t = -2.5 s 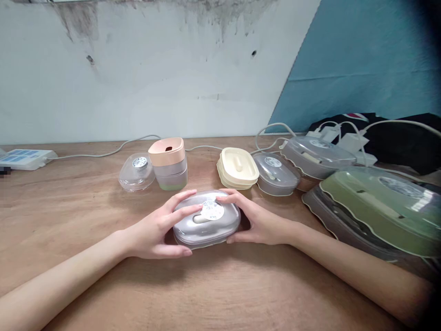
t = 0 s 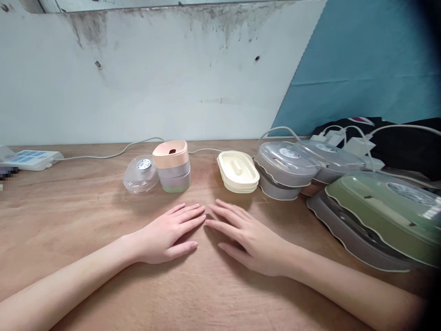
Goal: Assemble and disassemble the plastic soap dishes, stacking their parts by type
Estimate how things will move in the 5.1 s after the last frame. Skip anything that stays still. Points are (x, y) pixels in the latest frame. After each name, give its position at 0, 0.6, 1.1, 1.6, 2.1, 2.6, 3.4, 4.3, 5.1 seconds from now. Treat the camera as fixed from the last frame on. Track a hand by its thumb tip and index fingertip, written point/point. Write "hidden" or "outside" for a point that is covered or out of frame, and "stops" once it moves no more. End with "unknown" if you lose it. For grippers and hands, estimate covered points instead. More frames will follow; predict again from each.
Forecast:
cream soap dish base: (238, 168) (217, 182) (215, 227) (214, 226) (212, 225) (213, 224) (213, 243) stops
pink slotted soap tray: (170, 154) (170, 154) (170, 154) (170, 154) (173, 151) (195, 150) (212, 218) stops
left hand: (196, 245)/(209, 218) (189, 226)/(200, 196) (194, 247)/(203, 200) (195, 251)/(202, 202) (185, 158)/(176, 150) (188, 189)/(189, 163) (185, 242)/(208, 234) (155, 176)/(136, 157) (153, 179)/(133, 161)
right hand: (221, 242)/(205, 221) (231, 213)/(229, 207) (233, 253)/(236, 238) (230, 253)/(214, 207) (229, 252)/(215, 210) (236, 251)/(221, 198) (234, 246)/(223, 194) (232, 242)/(219, 201) (233, 241)/(220, 200)

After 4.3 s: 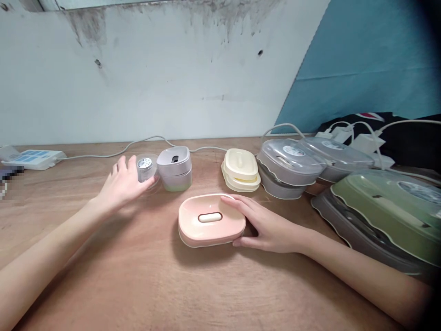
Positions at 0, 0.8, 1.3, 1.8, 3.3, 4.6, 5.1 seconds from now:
pink slotted soap tray: (211, 220) (211, 220) (211, 219) (211, 220) (211, 224) (214, 228) (251, 234)
clear lid with sticker: (143, 168) (143, 168) (146, 153) (194, 194) (212, 217) (216, 222) (255, 229)
left hand: (156, 175)/(136, 156) (154, 178)/(134, 160) (158, 169)/(133, 140) (186, 221)/(184, 180) (198, 247)/(217, 215) (200, 254)/(220, 222) (202, 232)/(209, 196)
right hand: (234, 241)/(220, 200) (234, 241)/(221, 199) (234, 242)/(223, 192) (234, 242)/(228, 186) (235, 245)/(226, 194) (237, 253)/(220, 201) (254, 276)/(246, 217)

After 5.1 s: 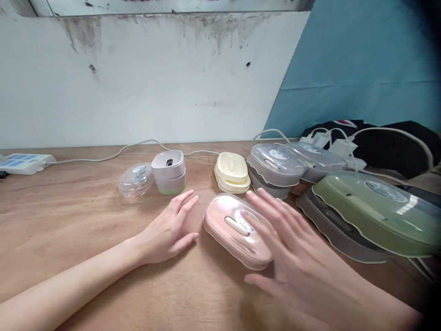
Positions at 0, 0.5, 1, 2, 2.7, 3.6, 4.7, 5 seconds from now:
pink slotted soap tray: (238, 232) (287, 224) (301, 228) stops
clear lid with sticker: (240, 226) (289, 218) (305, 221) stops
cream soap dish base: (232, 166) (232, 166) (232, 166) (232, 166) (230, 166) (199, 220) stops
left hand: (195, 234)/(201, 198) (193, 231)/(201, 203) (196, 241)/(199, 209) (194, 245)/(197, 211) (193, 245)/(197, 210) (187, 241)/(188, 196) (186, 247)/(195, 205) (177, 184)/(175, 164)
right hand: (244, 272)/(234, 217) (275, 239)/(265, 206) (216, 267)/(206, 223) (207, 245)/(198, 215) (226, 206)/(219, 184) (239, 226)/(217, 214) (216, 238)/(211, 208) (216, 237)/(211, 209)

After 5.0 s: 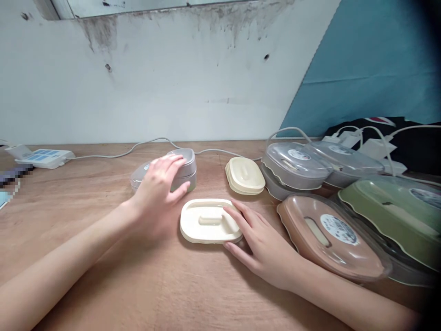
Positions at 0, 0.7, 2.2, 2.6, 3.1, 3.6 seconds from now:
cream soap dish base: (210, 222) (211, 221) (213, 237) (212, 238) hidden hidden
gray slotted soap tray: (180, 162) (193, 178) (214, 215) (213, 215) (212, 216) (210, 219)
clear lid with sticker: (141, 175) (141, 175) (151, 172) (145, 166) (200, 200) (208, 211)
left hand: (188, 182)/(186, 162) (182, 210)/(193, 190) (160, 178)/(142, 157) (152, 170)/(137, 154) (188, 228)/(191, 186) (189, 238)/(199, 200)
right hand: (227, 240)/(222, 210) (227, 242)/(230, 200) (230, 236)/(229, 201) (231, 236)/(229, 202) (230, 236)/(230, 196) (229, 237)/(234, 192)

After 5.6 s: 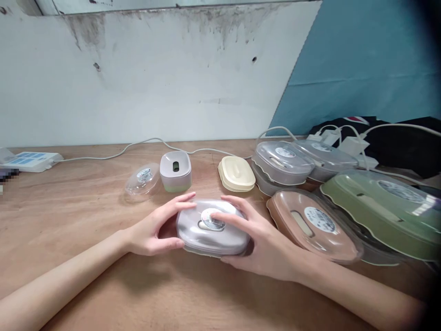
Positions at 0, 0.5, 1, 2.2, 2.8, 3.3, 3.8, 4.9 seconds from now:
gray slotted soap tray: (212, 230) (261, 226) (330, 222) stops
clear lid with sticker: (213, 223) (263, 217) (336, 208) stops
cream soap dish base: (236, 171) (236, 171) (236, 171) (236, 171) (236, 171) (236, 171) (237, 172) (197, 209)
left hand: (184, 240)/(195, 204) (181, 222)/(191, 203) (188, 233)/(201, 211) unknown

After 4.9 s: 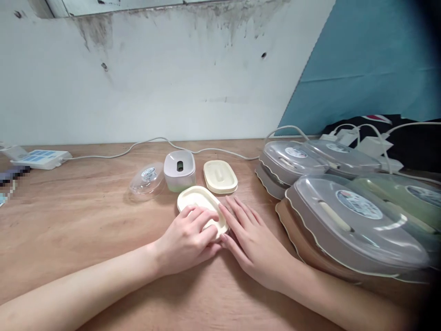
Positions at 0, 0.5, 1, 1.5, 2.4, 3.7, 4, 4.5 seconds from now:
cream soap dish base: (202, 211) (206, 221) (205, 220) (203, 220) (204, 219) (204, 237) stops
gray slotted soap tray: (179, 166) (179, 166) (179, 166) (181, 165) (192, 188) (205, 215) stops
clear lid with sticker: (145, 179) (145, 179) (145, 179) (145, 179) (145, 179) (145, 179) (149, 177) (152, 164)
left hand: (220, 241)/(216, 231) (205, 249)/(203, 195) (197, 237)/(200, 193) (191, 176)/(186, 170) (172, 219)/(189, 201) (163, 185)/(149, 165) (158, 181)/(134, 167) (156, 181)/(144, 160)
right hand: (224, 231)/(218, 204) (218, 245)/(217, 204) (224, 240)/(222, 201) (223, 242)/(220, 202) (225, 239)/(226, 193) (224, 242)/(219, 223) (224, 241)/(219, 223) (225, 236)/(222, 205)

